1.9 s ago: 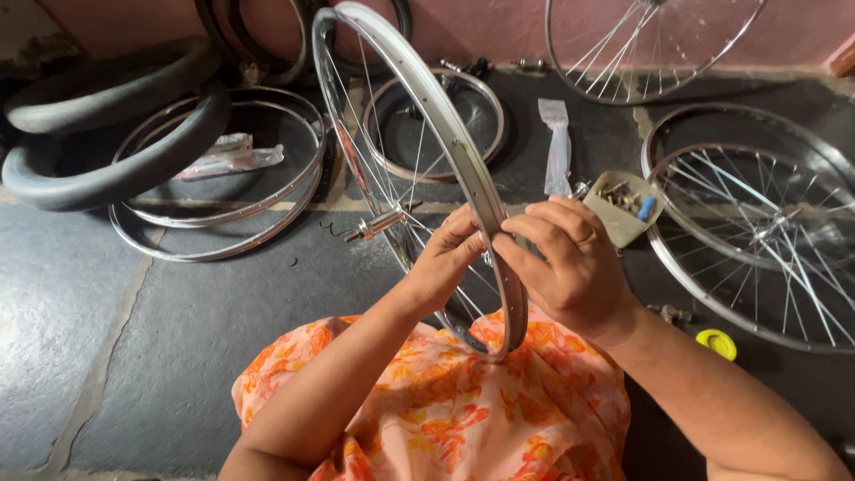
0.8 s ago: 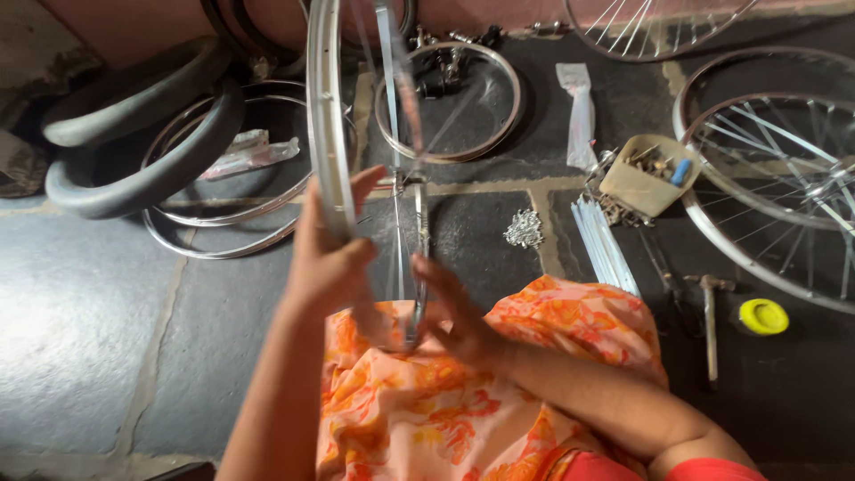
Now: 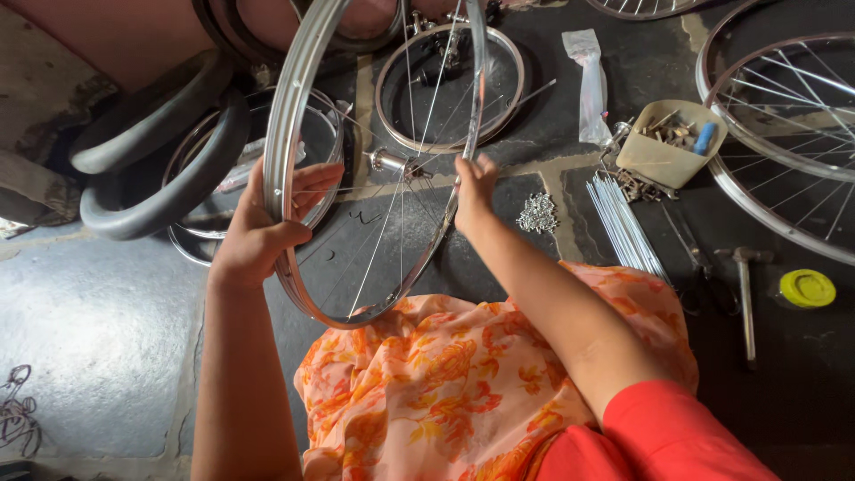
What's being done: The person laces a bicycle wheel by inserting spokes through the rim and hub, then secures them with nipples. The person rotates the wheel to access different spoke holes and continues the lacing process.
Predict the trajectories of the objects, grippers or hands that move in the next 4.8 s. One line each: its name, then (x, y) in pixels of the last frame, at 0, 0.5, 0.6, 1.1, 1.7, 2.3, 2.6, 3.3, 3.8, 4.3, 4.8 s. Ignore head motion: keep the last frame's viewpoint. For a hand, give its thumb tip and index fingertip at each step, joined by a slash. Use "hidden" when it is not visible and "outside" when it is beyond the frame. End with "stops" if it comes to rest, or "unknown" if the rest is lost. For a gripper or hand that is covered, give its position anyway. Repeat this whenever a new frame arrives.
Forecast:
partly laced silver bicycle wheel: (381, 154) (385, 150) (385, 152) (415, 158) (409, 156) (399, 163) (391, 173) (376, 166) (388, 161) (450, 161) (455, 157)
left hand: (302, 240)/(296, 143) (344, 239)/(323, 149) (350, 240)/(325, 151) (383, 269)/(368, 180) (395, 284)/(363, 223) (400, 204)/(395, 175) (383, 240)/(393, 203) (362, 283)/(356, 256) (371, 246)/(373, 219) (515, 216)/(520, 194) (516, 221)/(522, 213)
right hand: (458, 161)/(479, 158) (405, 152)/(381, 116) (405, 158)/(384, 122) (415, 150)/(428, 163) (419, 146)/(414, 134) (408, 185)/(398, 174) (523, 183)/(520, 176) (546, 245)/(557, 244) (525, 248)/(519, 245) (521, 307)/(517, 302) (522, 321)/(516, 316)

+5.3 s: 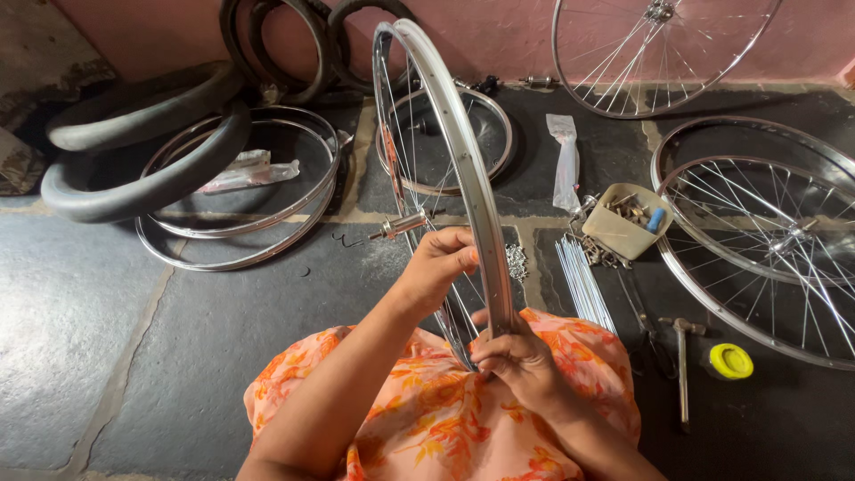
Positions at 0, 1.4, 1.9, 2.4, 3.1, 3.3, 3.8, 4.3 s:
right hand: (480, 363)/(476, 359) (491, 255)/(487, 242) (489, 255)/(487, 240) (486, 253)/(483, 239) (485, 251)/(484, 235) (485, 250)/(482, 236) (509, 244)/(514, 237) (490, 249)/(491, 239)

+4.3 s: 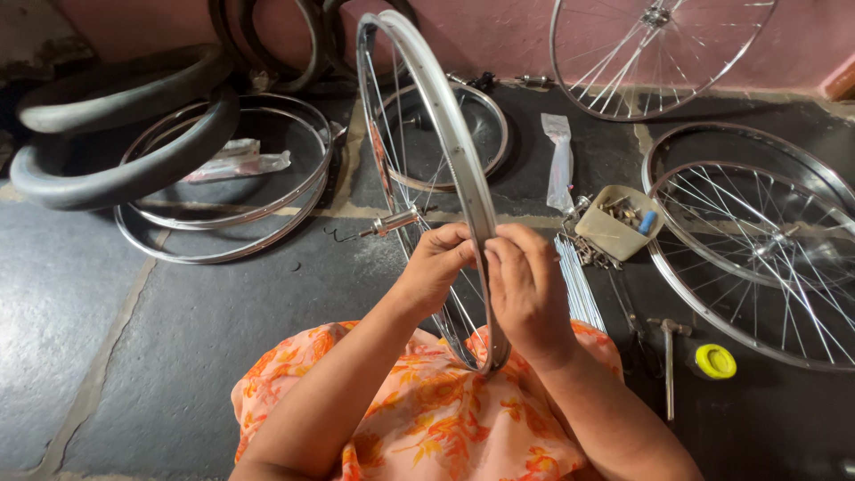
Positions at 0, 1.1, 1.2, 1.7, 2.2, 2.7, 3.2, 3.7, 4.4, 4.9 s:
partly laced silver bicycle wheel: (427, 198) (428, 198) (430, 197) (433, 199) (431, 201) (429, 198) (429, 196) (428, 197) (361, 190) (373, 195)
left hand: (476, 243)/(488, 239) (477, 250)/(488, 240) (478, 246)/(492, 241) (484, 247)/(500, 243) (480, 249)/(495, 249) (475, 246)/(489, 241) (474, 244)/(487, 240) (468, 248)/(480, 233) (328, 283)/(324, 217) (305, 299)/(306, 236)
right hand: (490, 249)/(492, 238) (506, 283)/(491, 249) (506, 287)/(512, 247) (487, 347)/(518, 306) (483, 348)/(511, 309) (479, 348)/(507, 309) (476, 346)/(505, 305) (468, 347)/(498, 304) (377, 382)/(364, 331) (461, 218)/(471, 203)

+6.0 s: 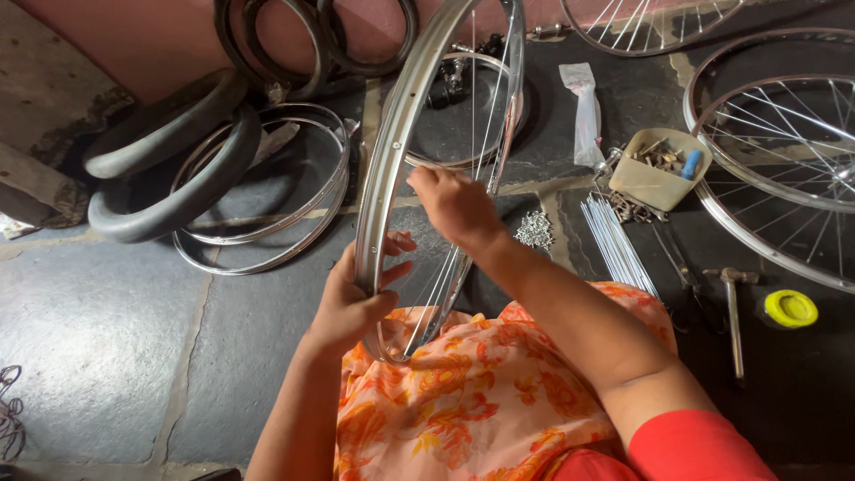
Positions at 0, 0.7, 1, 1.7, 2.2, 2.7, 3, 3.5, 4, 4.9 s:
partly laced silver bicycle wheel: (438, 174) (438, 180) (441, 170) (424, 187) (402, 188) (369, 175) (359, 179) (361, 182) (378, 178) (467, 168)
left hand: (389, 297)/(395, 247) (366, 301)/(377, 256) (393, 314)/(389, 288) (374, 274)/(396, 228) (354, 320)/(358, 273) (290, 288)/(299, 261) (265, 281)/(280, 232) (281, 299)/(291, 252) (305, 296)/(316, 244) (517, 227)/(530, 213)
right hand: (411, 182)/(419, 180) (439, 167)/(428, 157) (429, 177)/(426, 167) (482, 215)/(472, 200) (554, 251)/(552, 248) (544, 269)/(554, 264) (551, 267)/(553, 264) (544, 266)/(547, 259) (550, 257)/(551, 253) (518, 333)/(518, 328)

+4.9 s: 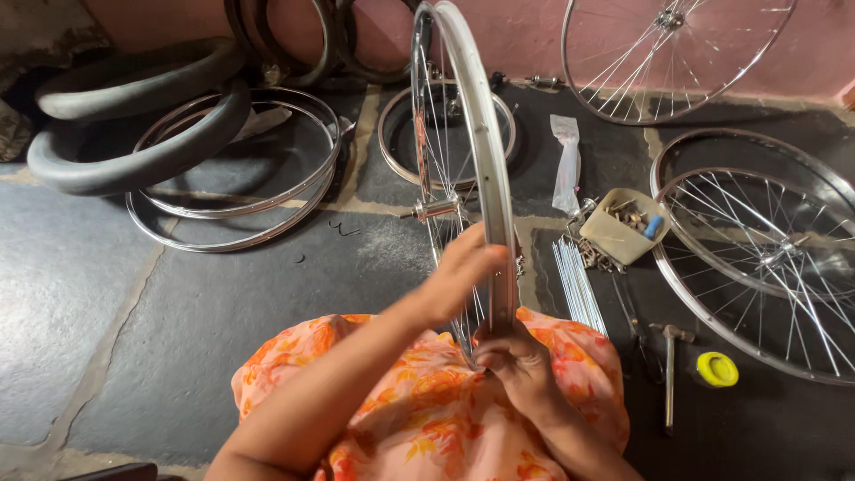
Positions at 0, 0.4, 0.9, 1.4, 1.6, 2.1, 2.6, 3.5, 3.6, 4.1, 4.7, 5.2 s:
partly laced silver bicycle wheel: (461, 190) (469, 194) (447, 193) (436, 195) (447, 195) (452, 193) (451, 192) (449, 190) (450, 192) (445, 195) stops
left hand: (501, 254)/(514, 243) (504, 239)/(506, 246) (484, 256)/(496, 259) (479, 239)/(488, 243) (485, 242)/(497, 240) (498, 236)/(507, 236) (498, 234)/(508, 233) (500, 239)/(513, 232) (500, 247)/(510, 230) (493, 245)/(510, 241) (489, 250)/(499, 244) (486, 248)/(499, 246)
right hand: (479, 357)/(480, 352) (481, 359)/(481, 353) (478, 381)/(477, 375) (554, 296)/(553, 284) (528, 266)/(523, 252) (519, 242)/(514, 229) (514, 238)/(515, 231) (514, 250)/(509, 238) (515, 248)/(509, 236) (518, 316)/(539, 287) (493, 347)/(521, 314) (491, 350)/(518, 319)

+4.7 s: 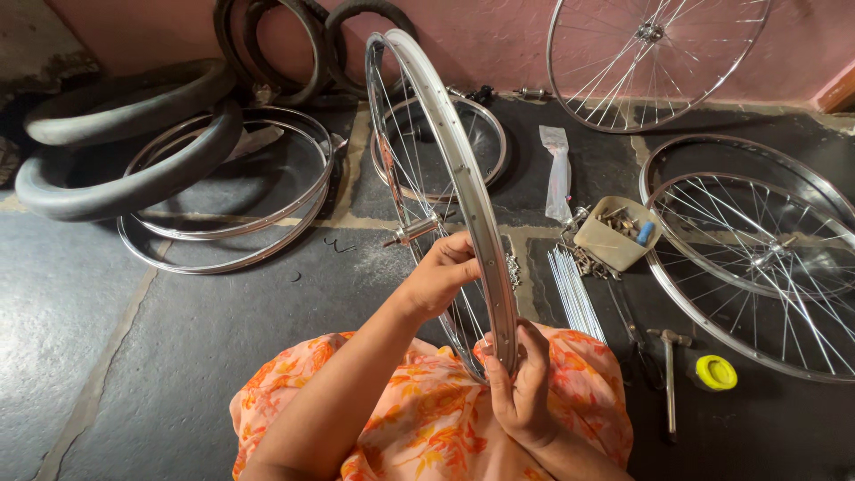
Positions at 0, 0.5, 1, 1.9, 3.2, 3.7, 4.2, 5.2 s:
partly laced silver bicycle wheel: (438, 211) (437, 210) (436, 213) (433, 210) (439, 212) (419, 202) (379, 190) (408, 193)
left hand: (486, 264)/(496, 257) (483, 262)/(496, 258) (478, 261)/(493, 264) (475, 253)/(492, 235) (479, 259)/(489, 253) (453, 280)/(439, 228) (305, 266)/(311, 205) (351, 282)/(359, 227)
right hand: (494, 360)/(521, 326) (492, 363)/(518, 331) (489, 365)/(515, 330) (485, 363)/(510, 328) (484, 365)/(512, 329) (416, 367)/(423, 318) (518, 291)/(519, 281) (412, 216)/(391, 185)

